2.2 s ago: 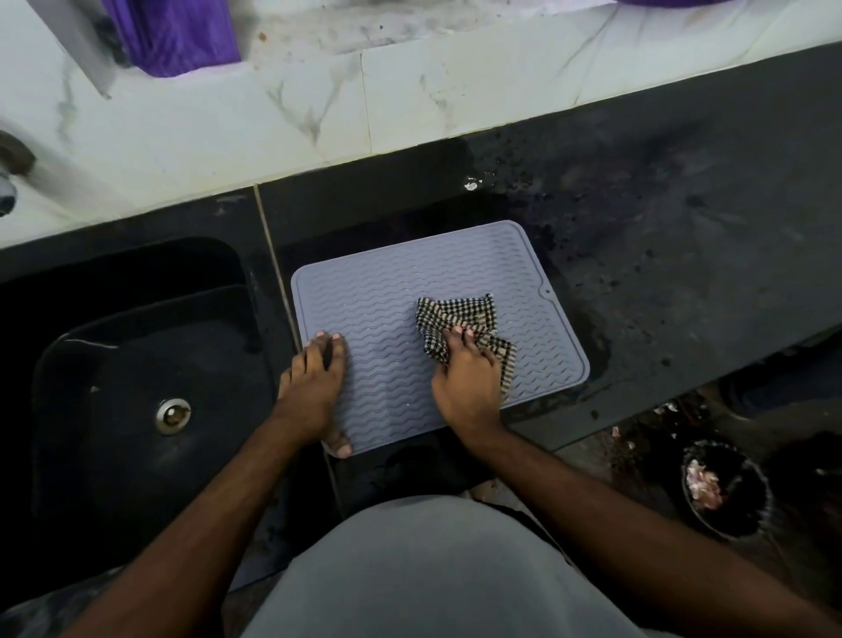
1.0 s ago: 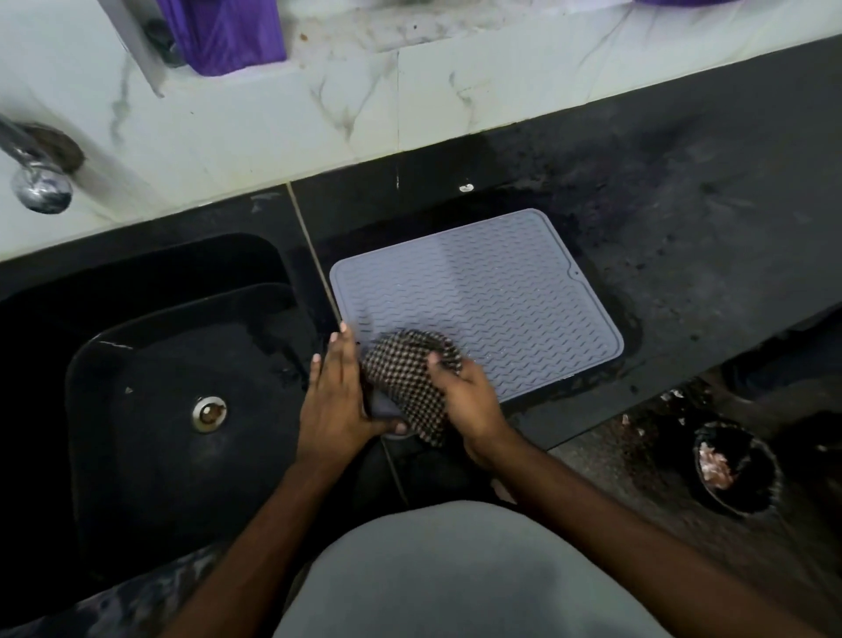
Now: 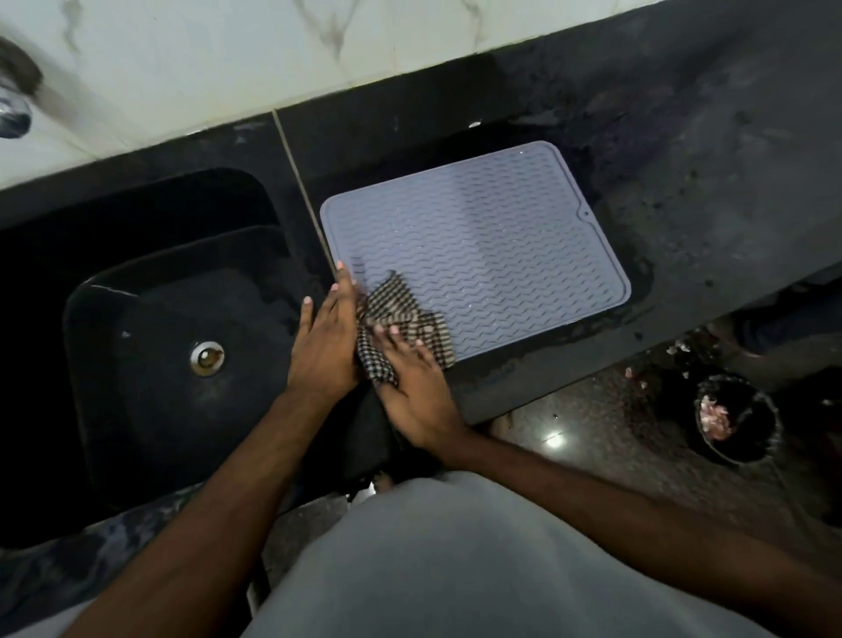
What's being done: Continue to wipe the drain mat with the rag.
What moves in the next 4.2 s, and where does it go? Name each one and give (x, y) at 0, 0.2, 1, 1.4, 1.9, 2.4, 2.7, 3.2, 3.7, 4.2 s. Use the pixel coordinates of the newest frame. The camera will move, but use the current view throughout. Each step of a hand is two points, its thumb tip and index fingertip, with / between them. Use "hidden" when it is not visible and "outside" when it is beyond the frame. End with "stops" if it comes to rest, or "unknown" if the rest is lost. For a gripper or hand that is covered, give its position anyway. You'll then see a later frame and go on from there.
black and white checkered rag: (400, 329) (391, 340) (570, 247) (468, 286) (413, 314) (370, 335) (340, 370) (383, 327) (447, 285) (413, 342)
left hand: (386, 342)/(332, 264) (403, 370)/(335, 252) (413, 366)/(377, 286) (414, 365)/(376, 286) (392, 377)/(361, 289) (372, 368)/(341, 283) (361, 383)/(346, 315) (385, 286)/(366, 295) (403, 298)/(395, 301) (396, 372)/(356, 300)
right hand: (379, 377)/(373, 330) (405, 331)/(384, 329) (547, 279)/(562, 249) (453, 348)/(451, 291) (409, 379)/(395, 325) (359, 387)/(351, 343) (360, 338)/(341, 356) (407, 294)/(398, 289) (468, 312)/(468, 290) (422, 349)/(395, 312)

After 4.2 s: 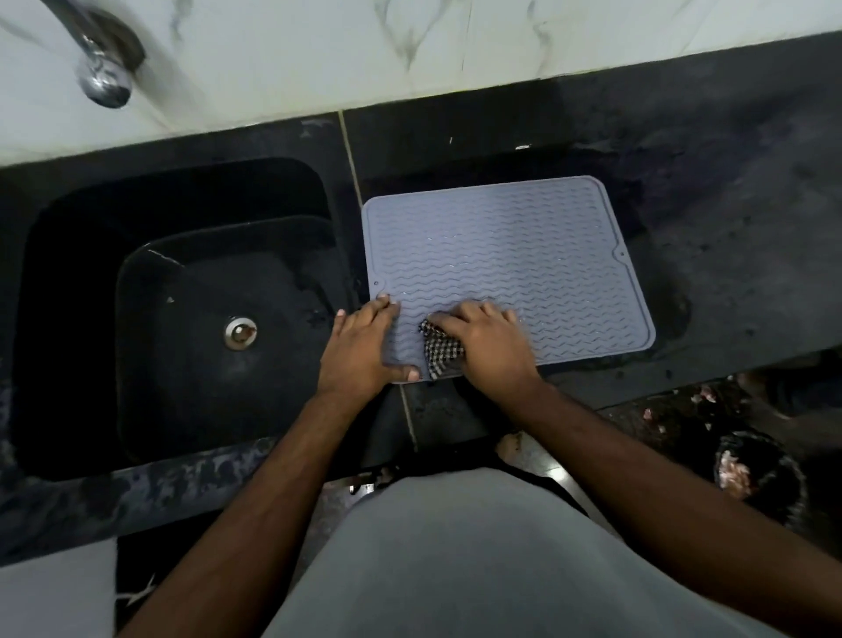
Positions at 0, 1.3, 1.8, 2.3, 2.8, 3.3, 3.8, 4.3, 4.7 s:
black and white checkered rag: (443, 346) (461, 368) (457, 363) (431, 381) (429, 358) (511, 373) (607, 351) (728, 320) (556, 305)
left hand: (422, 372)/(394, 298) (417, 376)/(391, 298) (416, 373)/(391, 298) (406, 391)/(390, 301) (411, 382)/(391, 302) (407, 396)/(393, 298) (406, 392)/(397, 303) (404, 371)/(398, 301) (462, 358)/(405, 299)
right hand: (451, 354)/(430, 314) (481, 363)/(453, 345) (485, 371)/(449, 325) (458, 386)/(422, 377) (455, 357)/(420, 331) (528, 376)/(493, 363) (617, 356)/(588, 339) (685, 332)/(664, 321) (577, 322)/(562, 280)

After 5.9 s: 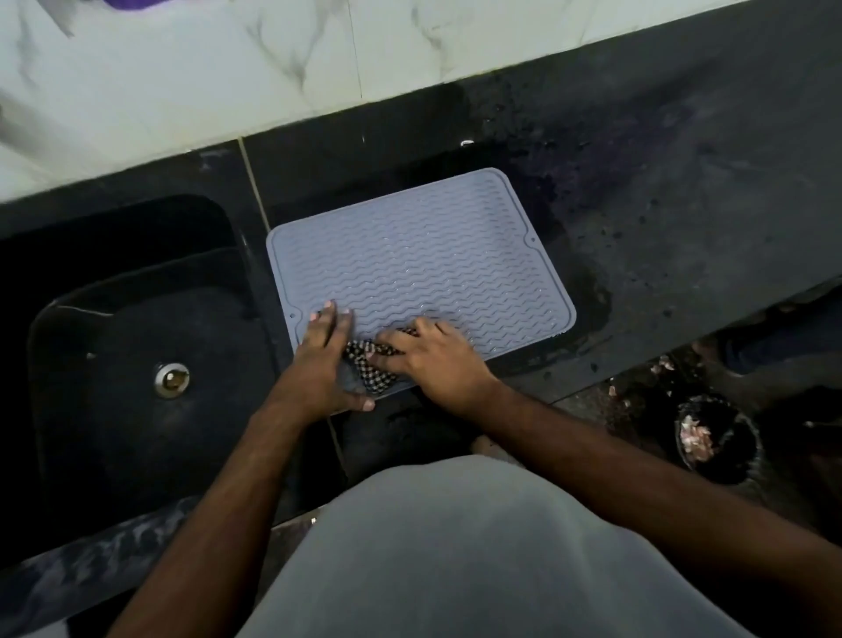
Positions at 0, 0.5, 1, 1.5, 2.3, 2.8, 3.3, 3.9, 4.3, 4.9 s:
black and white checkered rag: (376, 363) (516, 312) (399, 314) (447, 319) (343, 325) (437, 299) (358, 352) (339, 369) (365, 304) (389, 305)
left hand: (374, 405)/(344, 307) (369, 409)/(344, 305) (371, 408)/(343, 302) (373, 410)/(346, 306) (348, 376)/(307, 288) (347, 377)/(309, 290) (339, 388)/(303, 290) (334, 399)/(306, 294) (336, 369)/(302, 276) (324, 352)/(301, 261)
right hand: (406, 363)/(371, 357) (551, 319)/(515, 305) (441, 331)/(404, 301) (467, 326)/(439, 312) (366, 336)/(329, 308) (455, 305)/(427, 289) (386, 364)/(354, 355) (371, 376)/(327, 367) (403, 322)/(356, 295) (410, 304)/(380, 299)

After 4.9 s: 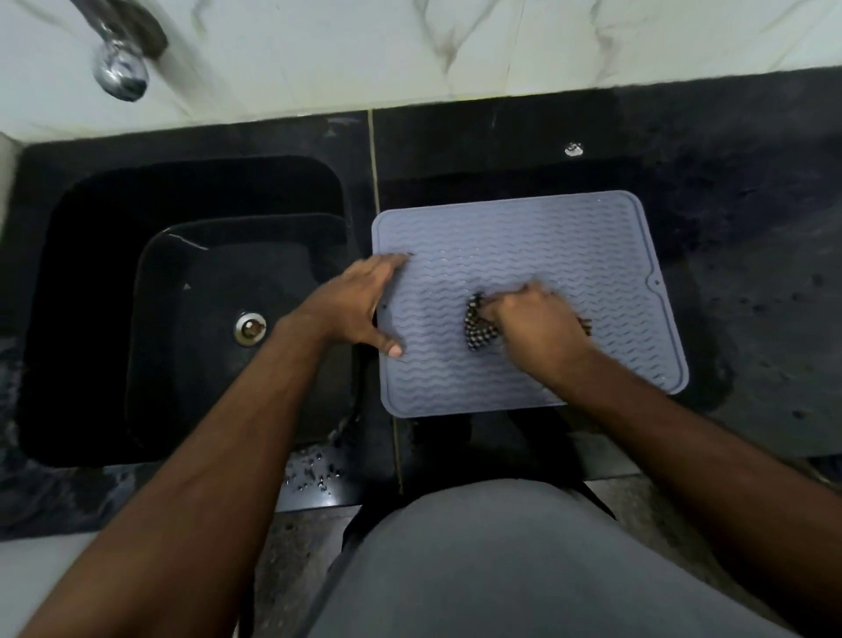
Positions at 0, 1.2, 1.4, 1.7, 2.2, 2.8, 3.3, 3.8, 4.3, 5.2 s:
black and white checkered rag: (483, 322) (553, 285) (503, 289) (549, 288) (648, 280) (595, 274) (491, 250) (492, 261) (625, 227) (469, 249)
left hand: (409, 356)/(405, 254) (395, 310)/(412, 252) (399, 302)/(414, 251) (402, 302)/(417, 254) (393, 325)/(410, 251) (398, 328)/(413, 252) (437, 339)/(419, 255) (412, 302)/(392, 240) (426, 333)/(394, 243) (422, 324)/(399, 229)
right hand: (506, 329)/(474, 313) (581, 303)/(570, 280) (521, 309)/(484, 278) (568, 309)/(536, 282) (664, 297)/(649, 277) (605, 293)/(579, 270) (517, 262)/(483, 233) (498, 277)/(478, 257) (639, 235)/(629, 214) (480, 267)/(457, 243)

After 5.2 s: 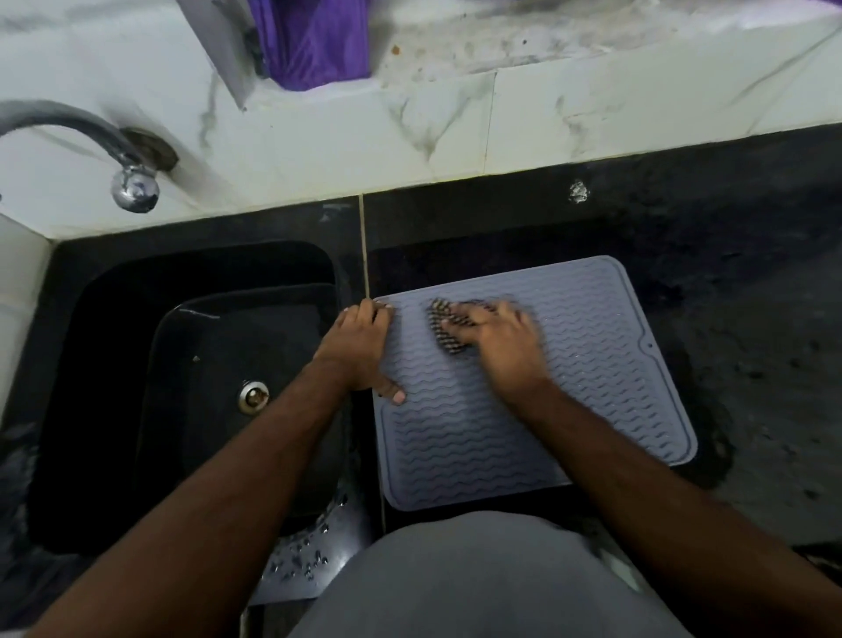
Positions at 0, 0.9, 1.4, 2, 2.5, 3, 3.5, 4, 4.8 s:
black and white checkered rag: (453, 325) (487, 340) (410, 300) (585, 267) (525, 291) (561, 305) (575, 316) (556, 337) (560, 340)
left hand: (408, 401)/(387, 306) (378, 398)/(388, 305) (440, 363)/(397, 307) (443, 367)/(430, 297) (438, 362)/(426, 316) stops
right hand: (464, 342)/(441, 320) (500, 350)/(479, 341) (411, 307)/(408, 286) (600, 284)/(575, 264) (535, 320)/(531, 294) (568, 325)/(558, 308) (601, 293)/(588, 316) (532, 313)/(529, 312) (535, 296)/(534, 299)

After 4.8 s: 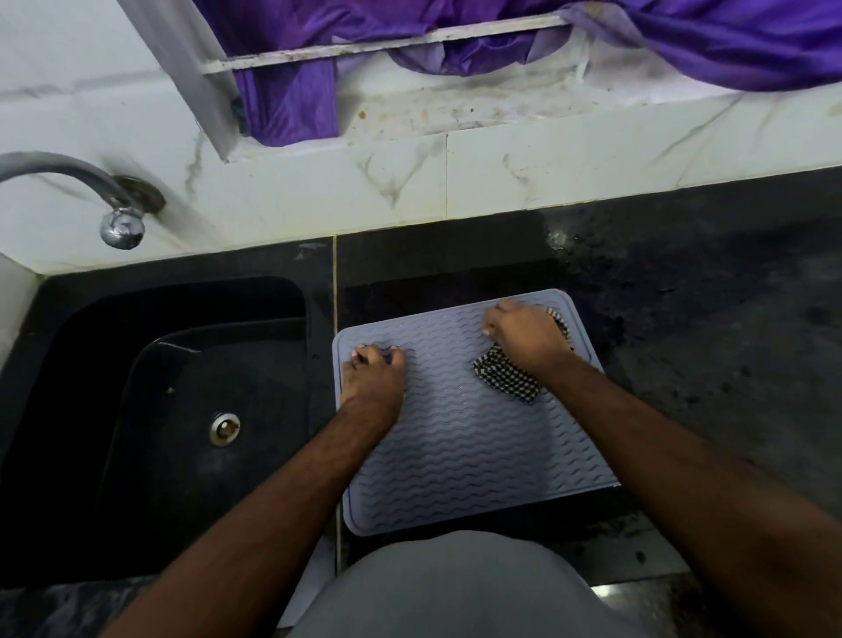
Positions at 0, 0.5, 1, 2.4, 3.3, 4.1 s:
black and white checkered rag: (513, 367) (512, 366) (459, 404) (435, 355) (371, 298) (497, 324)
left hand: (397, 391)/(391, 343) (398, 393)/(391, 345) (466, 376)/(469, 366) (414, 359)/(406, 330) (369, 412)/(324, 315) (363, 414)/(359, 328)
right hand: (489, 326)/(489, 329) (491, 329)/(488, 322) (454, 315)/(452, 336) (448, 334)/(459, 307) (381, 321)/(365, 276) (505, 339)/(481, 333)

